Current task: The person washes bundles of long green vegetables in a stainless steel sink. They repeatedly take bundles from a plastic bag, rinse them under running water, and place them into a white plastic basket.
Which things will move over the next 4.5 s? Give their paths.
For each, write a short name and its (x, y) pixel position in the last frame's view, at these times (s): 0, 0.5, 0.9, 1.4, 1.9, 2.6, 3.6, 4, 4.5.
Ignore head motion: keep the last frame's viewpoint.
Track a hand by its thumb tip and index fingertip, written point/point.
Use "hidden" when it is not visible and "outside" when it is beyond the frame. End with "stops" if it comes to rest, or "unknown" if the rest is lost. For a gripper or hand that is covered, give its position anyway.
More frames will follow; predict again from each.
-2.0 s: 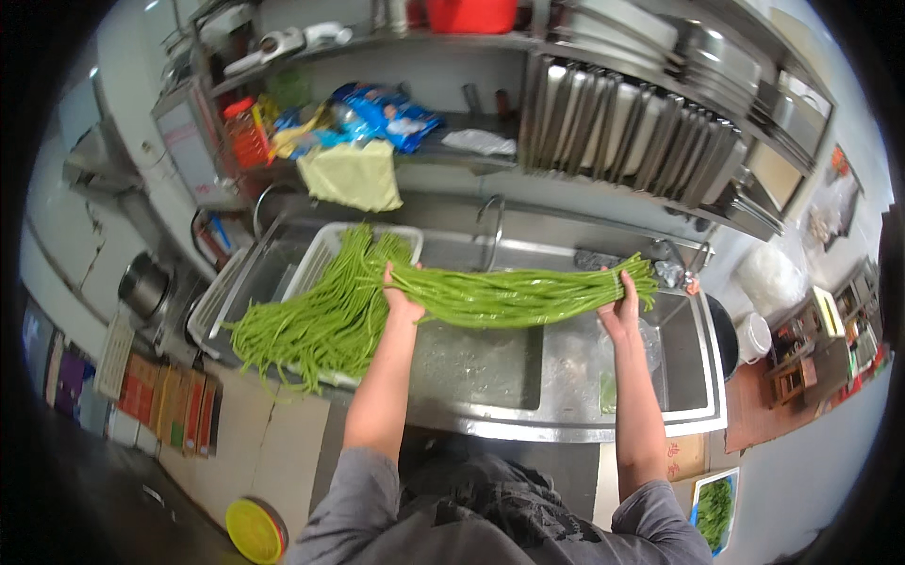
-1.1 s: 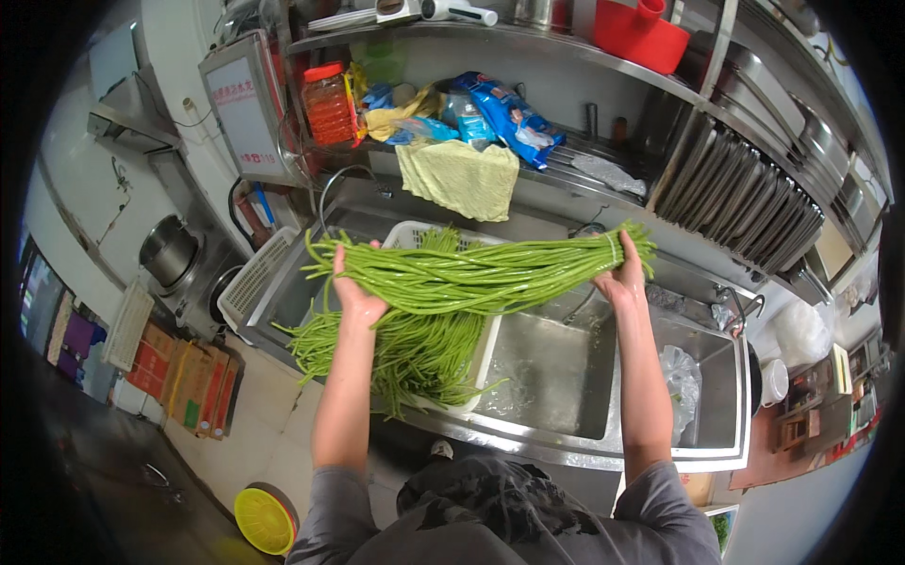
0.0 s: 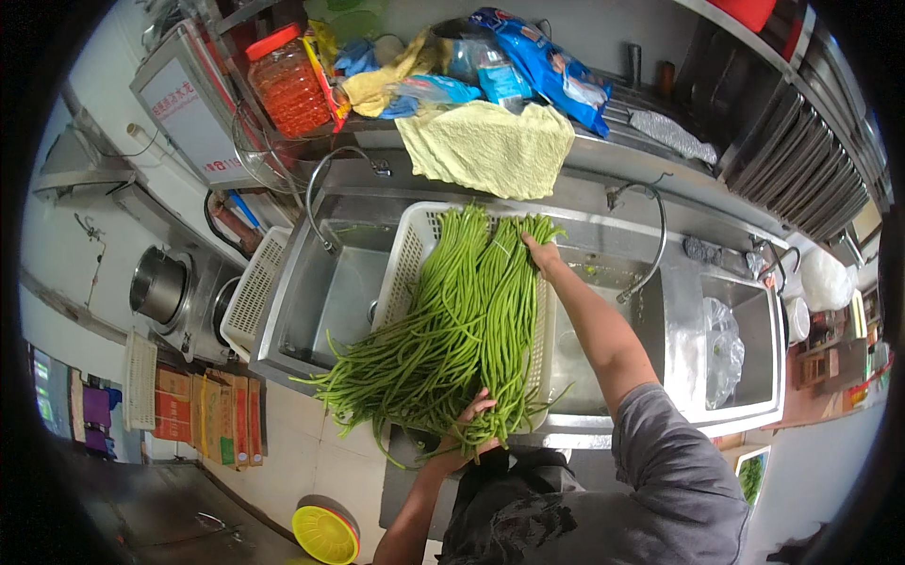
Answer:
tied bundle of long green beans: (715, 381) (715, 381) (715, 381) (715, 381) (715, 381) (715, 381) (688, 371) (687, 374) (698, 367)
clear plastic bag: (721, 350) (721, 350) (721, 350) (721, 350) (721, 350) (721, 350) (722, 349) (692, 360) (701, 359)
left hand: (500, 443)/(494, 405) (484, 434)/(491, 384) (470, 343)/(486, 332) (632, 414)/(636, 409) (640, 407)/(641, 403) (730, 334)/(728, 333) (729, 374)/(724, 374) (707, 348)/(708, 344) (722, 336)/(732, 325)
right hand: (523, 237)/(534, 246) (564, 276)/(556, 276) (620, 352)/(612, 345) (699, 441)/(692, 434) (730, 480)/(726, 471) (758, 440)/(754, 433) (697, 361)/(698, 363) (699, 351)/(702, 359) (703, 349)/(703, 348)

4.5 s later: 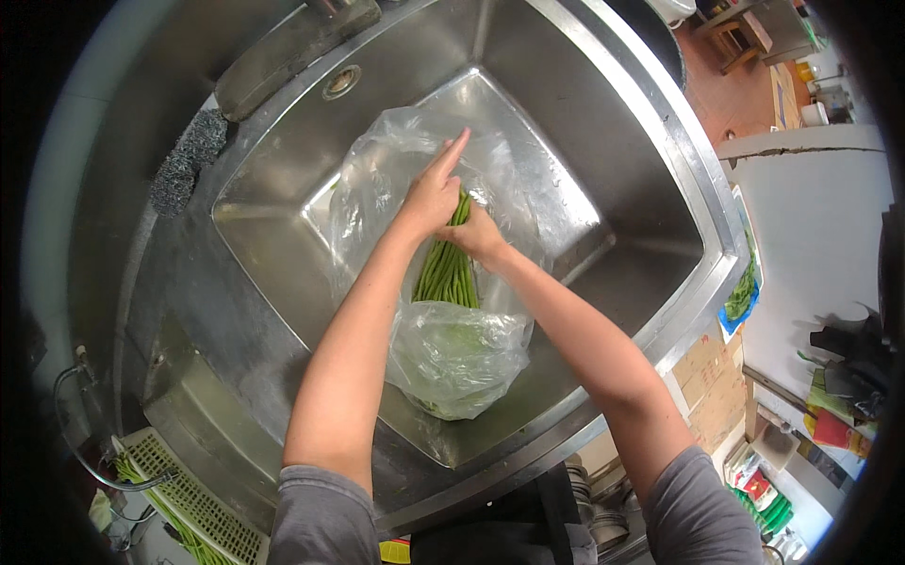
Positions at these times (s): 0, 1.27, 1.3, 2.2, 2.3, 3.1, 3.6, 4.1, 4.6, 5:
tied bundle of long green beans: (448, 280) hidden hidden hidden hidden outside (229, 527) (237, 542) (274, 455) (306, 421)
clear plastic bag: (436, 268) (404, 279) stops
left hand: (453, 179)/(463, 131) (344, 446)/(497, 429) (329, 451)/(490, 434) (226, 561)/outside outside (255, 533)/(253, 512) (250, 511)/(275, 493) (224, 487)/(217, 474) (255, 467)/(256, 449) (261, 447)/(288, 443)

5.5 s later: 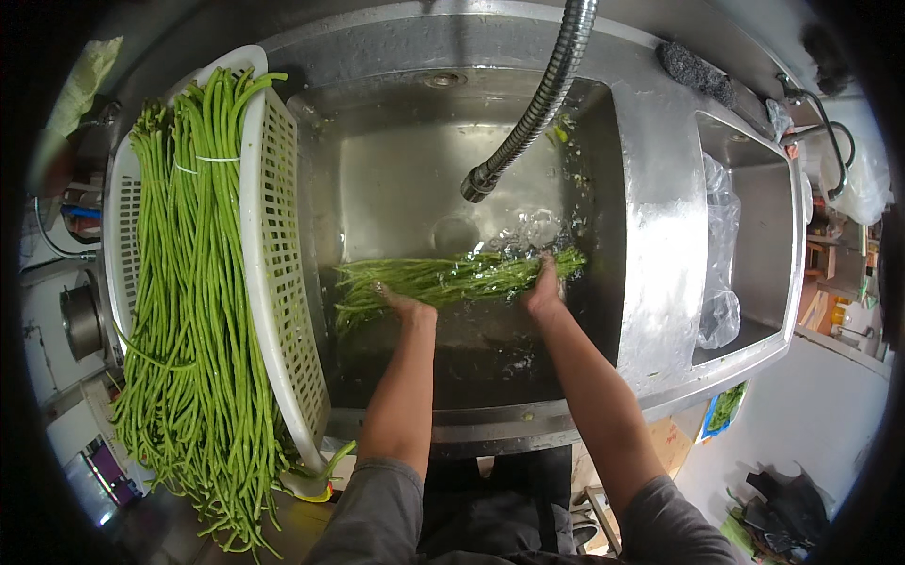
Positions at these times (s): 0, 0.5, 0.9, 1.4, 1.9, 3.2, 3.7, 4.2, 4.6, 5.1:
tied bundle of long green beans: (460, 278) (447, 271) (456, 267) (452, 269) (458, 272) (574, 477) outside (818, 464) hidden outside
left hand: (428, 262)/(417, 260) (335, 274)/(355, 272) (358, 253)/(362, 272) (354, 266)/(373, 270) (358, 256)/(371, 266) (379, 254)/(421, 222) (318, 282)/(372, 273) (181, 127)/(297, 25) unknown
right hand: (545, 253)/(538, 258) (546, 245)/(538, 253) (550, 235)/(541, 242) (544, 251)/(529, 260) (549, 250)/(540, 247) (802, 476)/(790, 460) (841, 417)/(837, 397) (879, 308)/(867, 283) unknown

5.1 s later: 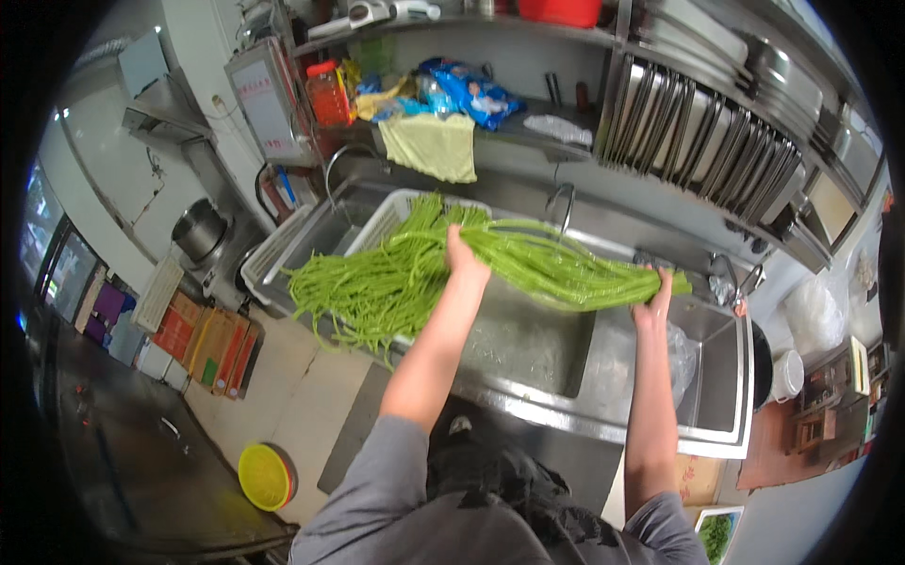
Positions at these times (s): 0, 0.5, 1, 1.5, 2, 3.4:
tied bundle of long green beans: (559, 273) (497, 252) (389, 233) (373, 256) (384, 267) (394, 261)
left hand: (457, 224)/(473, 222) (405, 229)/(422, 224) (318, 220)/(337, 215) (303, 265)/(311, 256) (340, 302)/(351, 298) (458, 284)/(472, 286)
right hand: (662, 267)/(651, 266) (605, 244)/(597, 242) (491, 201)/(481, 206) (449, 222)/(442, 231) (432, 224)/(457, 219) (596, 325)/(607, 315)

